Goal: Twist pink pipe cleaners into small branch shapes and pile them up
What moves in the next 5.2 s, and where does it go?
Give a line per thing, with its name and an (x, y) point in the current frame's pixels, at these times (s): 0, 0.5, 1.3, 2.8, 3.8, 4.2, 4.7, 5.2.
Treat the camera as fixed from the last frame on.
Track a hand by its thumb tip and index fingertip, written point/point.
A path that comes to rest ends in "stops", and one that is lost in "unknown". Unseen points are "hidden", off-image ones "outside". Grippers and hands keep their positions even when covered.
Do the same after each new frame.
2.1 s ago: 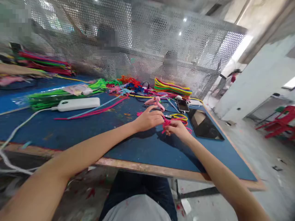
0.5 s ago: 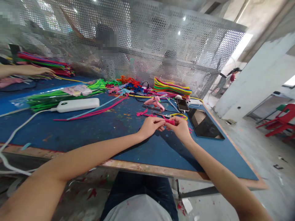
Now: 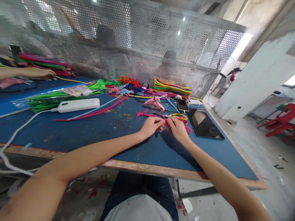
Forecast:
left hand: (167, 122)/(165, 126) (168, 125)/(168, 122) (167, 123)/(169, 121) (161, 127)/(165, 126) (164, 123)/(164, 124) (161, 126)/(165, 126) (163, 121)/(163, 123) (162, 126)/(165, 125)
right hand: (168, 119)/(169, 127) (169, 119)/(168, 126) (169, 117)/(172, 126) (168, 120)/(166, 130) (167, 120)/(165, 124) (165, 124)/(165, 127) (168, 120)/(165, 124) (166, 125)/(166, 126)

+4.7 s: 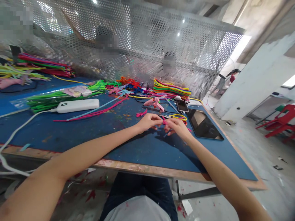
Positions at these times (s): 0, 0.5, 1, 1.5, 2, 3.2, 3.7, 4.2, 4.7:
pink pipe cleaner twisted into a branch: (165, 122) (164, 125) (163, 125) (162, 131) (165, 122) (149, 115) (140, 113) stops
pink pipe cleaner twisted into a branch: hidden hidden hidden hidden hidden (170, 123) (173, 116) (163, 117) (162, 119)
left hand: (163, 122)/(163, 124) (162, 126)/(165, 126) (161, 126)/(160, 129) (162, 132)/(159, 135) (163, 123)/(162, 120) (152, 116)/(155, 113) (156, 116)/(159, 115) (162, 114)/(161, 115) (164, 116)/(165, 118)
right hand: (168, 120)/(165, 125) (166, 126)/(166, 126) (167, 127)/(162, 128) (166, 135)/(163, 136) (172, 116)/(171, 114) (175, 122)/(171, 121) (175, 115)/(175, 115) (167, 121)/(168, 122) (166, 123)/(163, 125)

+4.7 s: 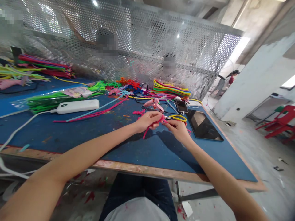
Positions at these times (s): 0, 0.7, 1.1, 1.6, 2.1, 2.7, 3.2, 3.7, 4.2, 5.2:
pink pipe cleaner twisted into a branch: (162, 120) (164, 122) (165, 123) (165, 122) (161, 125) (164, 127) (163, 125) (162, 127) (164, 123) (165, 123)
left hand: (163, 117)/(164, 119) (164, 124)/(163, 124) (164, 124)/(164, 125) (164, 119)/(164, 122) (163, 122)/(165, 120) (165, 121)/(163, 122) (163, 118)/(163, 122) (164, 129)/(161, 131) (164, 119)/(163, 121) (166, 124)/(164, 126)
right hand: (165, 124)/(162, 126) (169, 122)/(169, 125) (169, 122)/(169, 123) (165, 127)/(166, 128) (167, 125)/(165, 126) (164, 125)/(162, 128) (164, 124)/(161, 127) (166, 126)/(163, 125) (169, 122)/(167, 122) (171, 120)/(173, 108)

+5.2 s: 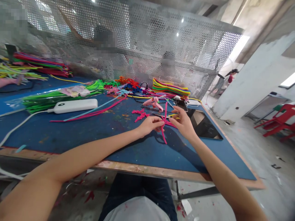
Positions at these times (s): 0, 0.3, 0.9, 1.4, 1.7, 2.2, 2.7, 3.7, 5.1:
left hand: (166, 123)/(164, 125) (166, 124)/(164, 127) (167, 124)/(166, 125) (164, 119)/(164, 120) (165, 121)/(165, 121) (164, 121)/(166, 121) (165, 122)/(164, 126) (166, 124)/(167, 127) (160, 123)/(162, 124)
right hand: (170, 119)/(172, 107) (170, 123)/(165, 121) (168, 122)/(166, 124) (168, 120)/(167, 118) (166, 123)/(165, 124) (164, 125)/(163, 127) (164, 125)/(168, 130) (169, 118)/(172, 128) (166, 121)/(164, 131)

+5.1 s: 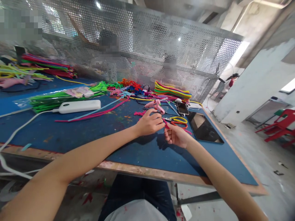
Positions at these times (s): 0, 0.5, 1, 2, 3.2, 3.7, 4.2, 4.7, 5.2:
pink pipe cleaner twisted into a branch: (166, 125) (166, 124) (167, 124) (166, 126) (165, 132) (166, 124) (165, 127) stops
left hand: (162, 125)/(164, 126) (166, 126)/(166, 128) (163, 126)/(163, 126) (164, 129)/(162, 129) (164, 131)/(157, 134) (168, 127)/(166, 127) (167, 124)/(166, 125) (166, 123)/(165, 124) (166, 122)/(165, 119)
right hand: (168, 123)/(165, 133) (169, 124)/(168, 128) (167, 126)/(169, 126) (167, 123)/(168, 132) (167, 135)/(166, 136) (169, 124)/(169, 125) (163, 130)/(164, 131) (165, 131)/(161, 130) (166, 132)/(161, 129)

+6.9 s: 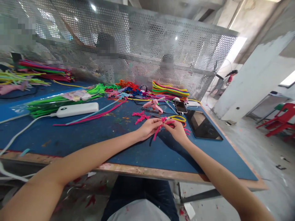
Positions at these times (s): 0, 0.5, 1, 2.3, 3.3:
left hand: (163, 123)/(163, 122) (165, 125)/(165, 125) (162, 122)/(162, 122) (164, 126)/(163, 124) (162, 130)/(161, 128)

